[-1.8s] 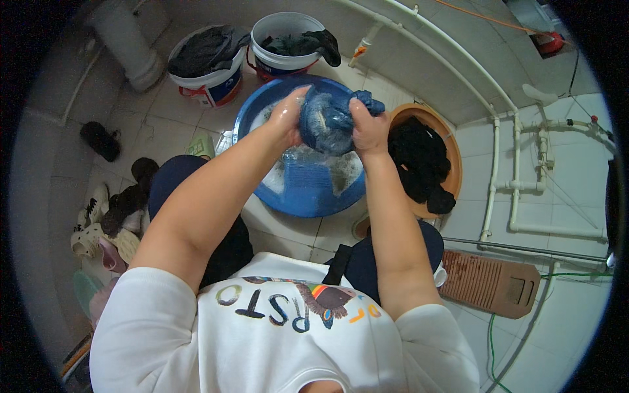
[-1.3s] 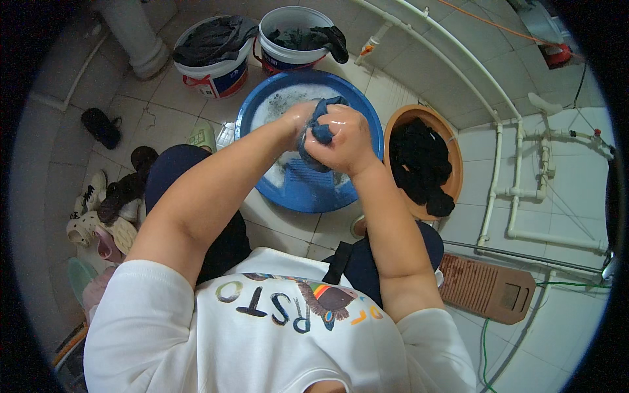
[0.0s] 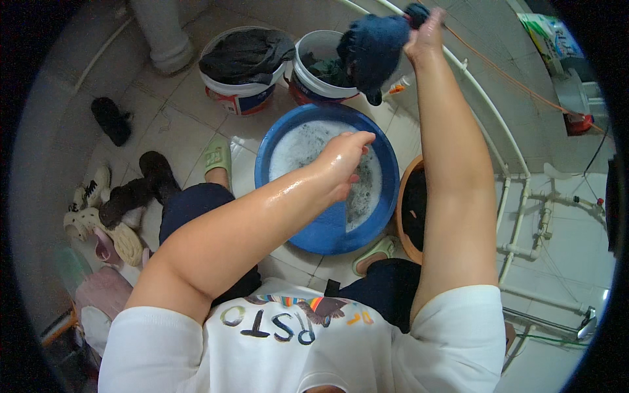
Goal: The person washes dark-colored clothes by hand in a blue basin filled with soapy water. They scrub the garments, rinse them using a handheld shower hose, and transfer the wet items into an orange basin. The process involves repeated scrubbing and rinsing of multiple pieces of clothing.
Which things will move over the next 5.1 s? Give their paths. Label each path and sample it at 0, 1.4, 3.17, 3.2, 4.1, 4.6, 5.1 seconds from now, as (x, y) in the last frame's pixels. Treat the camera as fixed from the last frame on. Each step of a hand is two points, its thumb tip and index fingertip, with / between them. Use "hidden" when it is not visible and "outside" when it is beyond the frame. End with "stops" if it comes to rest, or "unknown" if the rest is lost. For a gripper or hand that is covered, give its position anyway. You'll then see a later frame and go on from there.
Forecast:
blue garment: (374, 49) (325, 75) stops
black drawstring trousers: (416, 204) (416, 204) (383, 199) (380, 205) (313, 161) (318, 184) (323, 172)
left hand: (371, 135)/(368, 140) (372, 168)/(373, 178) (396, 170)/(392, 188) (399, 171)/(396, 189) (318, 116)/(323, 120) (294, 156)/(285, 145) (314, 170)/(313, 153)
right hand: (435, 10)/(409, 12) (426, 225)/(435, 224) (389, 226)/(392, 218) (381, 231)/(385, 220) (398, 209)/(401, 187) (400, 197)/(400, 182) (371, 157)/(381, 142)

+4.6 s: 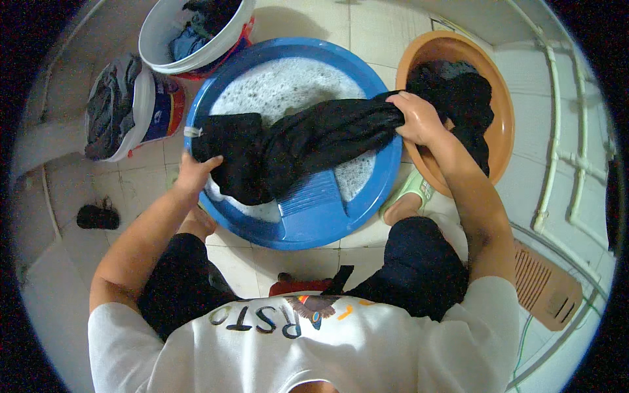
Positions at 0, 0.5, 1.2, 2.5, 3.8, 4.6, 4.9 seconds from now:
black drawstring trousers: (290, 147) (290, 128) (280, 166) (280, 164) (275, 180) (274, 154) (299, 138)
left hand: (220, 158)/(209, 147) (260, 150)/(251, 125) (282, 136)/(276, 126) (244, 75)/(268, 84) (274, 137)/(265, 126) (267, 107)/(280, 107) (287, 146)/(274, 109)
right hand: (400, 123)/(389, 101) (313, 96)/(318, 63) (311, 129)/(312, 95) (268, 107)/(276, 100) (312, 126)/(318, 121) (262, 124)/(268, 115) (340, 111)/(349, 102)

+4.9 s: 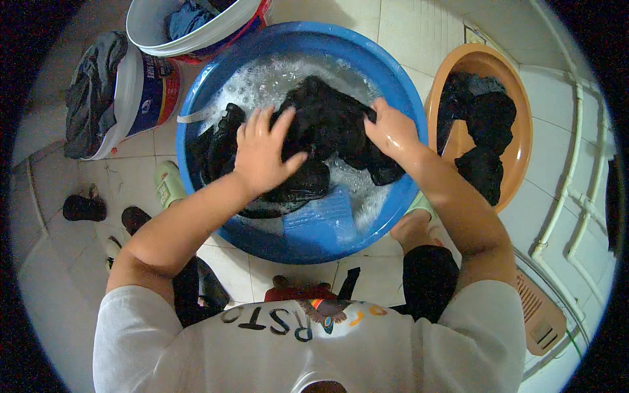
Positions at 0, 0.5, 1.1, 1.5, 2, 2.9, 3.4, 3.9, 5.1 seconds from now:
black drawstring trousers: (310, 138) (302, 155) (293, 158) (285, 154) (298, 134) (287, 162) (291, 152) (292, 171) (291, 146)
left hand: (301, 154)/(290, 109) (300, 148)/(294, 126) (251, 181)/(271, 123) (258, 151)/(267, 123) (283, 127)/(278, 88) (266, 67)/(278, 73) (261, 102)/(264, 119) (287, 138)/(277, 116) (309, 205)/(297, 140)
right hand: (365, 118)/(375, 108) (327, 144)/(306, 118) (353, 158)/(356, 127) (303, 121)/(302, 87) (355, 127)/(372, 112) (273, 112)/(274, 97) (303, 92)/(311, 87) (308, 138)/(303, 109) (329, 162)/(309, 127)

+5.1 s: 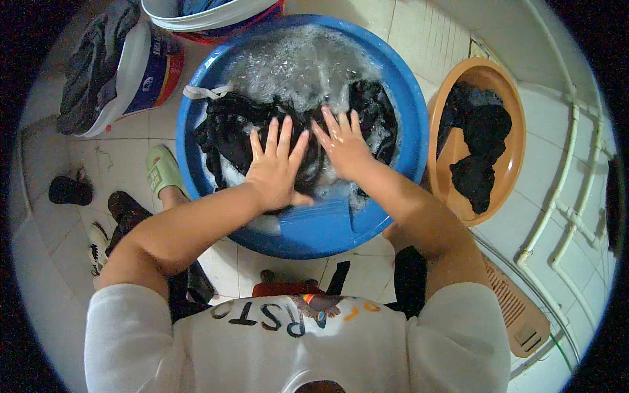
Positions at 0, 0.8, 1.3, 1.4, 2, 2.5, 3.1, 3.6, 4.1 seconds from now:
black drawstring trousers: (295, 138) (273, 155) (306, 108) (306, 112) (312, 124) (289, 74) (387, 118) (309, 28) (297, 30)
left hand: (309, 198)/(303, 132) (294, 99)/(290, 80) (296, 160)/(286, 98) (291, 174)/(288, 102) (313, 289)/(304, 187) (192, 321)/(225, 225) outside outside/(285, 368) (127, 285)/(198, 210)
right hand: (330, 158)/(315, 121) (322, 90)/(324, 84) (330, 141)/(341, 118) (325, 159)/(331, 134) outside outside (287, 182)/(339, 133) (455, 111)/(437, 74) (464, 206)/(420, 98)

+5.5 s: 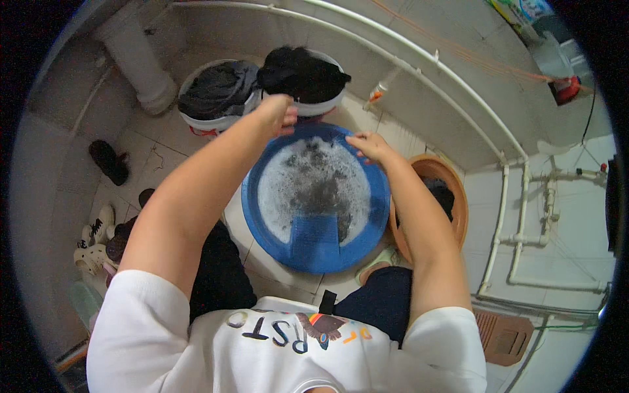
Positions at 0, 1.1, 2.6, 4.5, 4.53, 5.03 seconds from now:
blue wash basin: (316, 196) (325, 192) (367, 227) (352, 211) (349, 210) (310, 197)
left hand: (290, 99)/(294, 102) (274, 217)/(262, 201) (312, 211)/(303, 206) (283, 205)/(276, 201) (282, 210)/(274, 205) (258, 229)/(254, 231)
right hand: (346, 140)/(355, 137) (407, 237)/(424, 227) (410, 243)/(424, 234) (408, 244)/(421, 232) (411, 243)/(423, 233) (536, 271)/(539, 270)

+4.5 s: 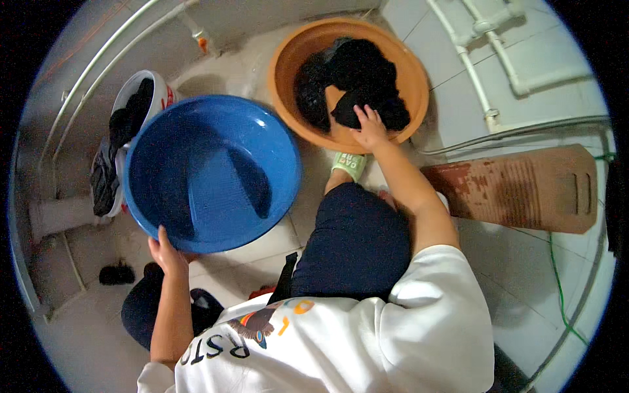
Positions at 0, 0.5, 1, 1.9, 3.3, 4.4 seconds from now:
blue wash basin: (212, 174) (232, 168) (226, 169) stops
metal shower hose: (501, 135) (501, 135) (501, 135) (515, 115) (305, 123) (466, 87)
left hand: (164, 227)/(163, 226) (218, 229)/(222, 231) (212, 221)/(210, 224) (202, 223)/(204, 220) (197, 196)/(208, 193) (207, 193)/(210, 189)
right hand: (354, 128)/(359, 106) (537, 56)/(542, 55) unknown

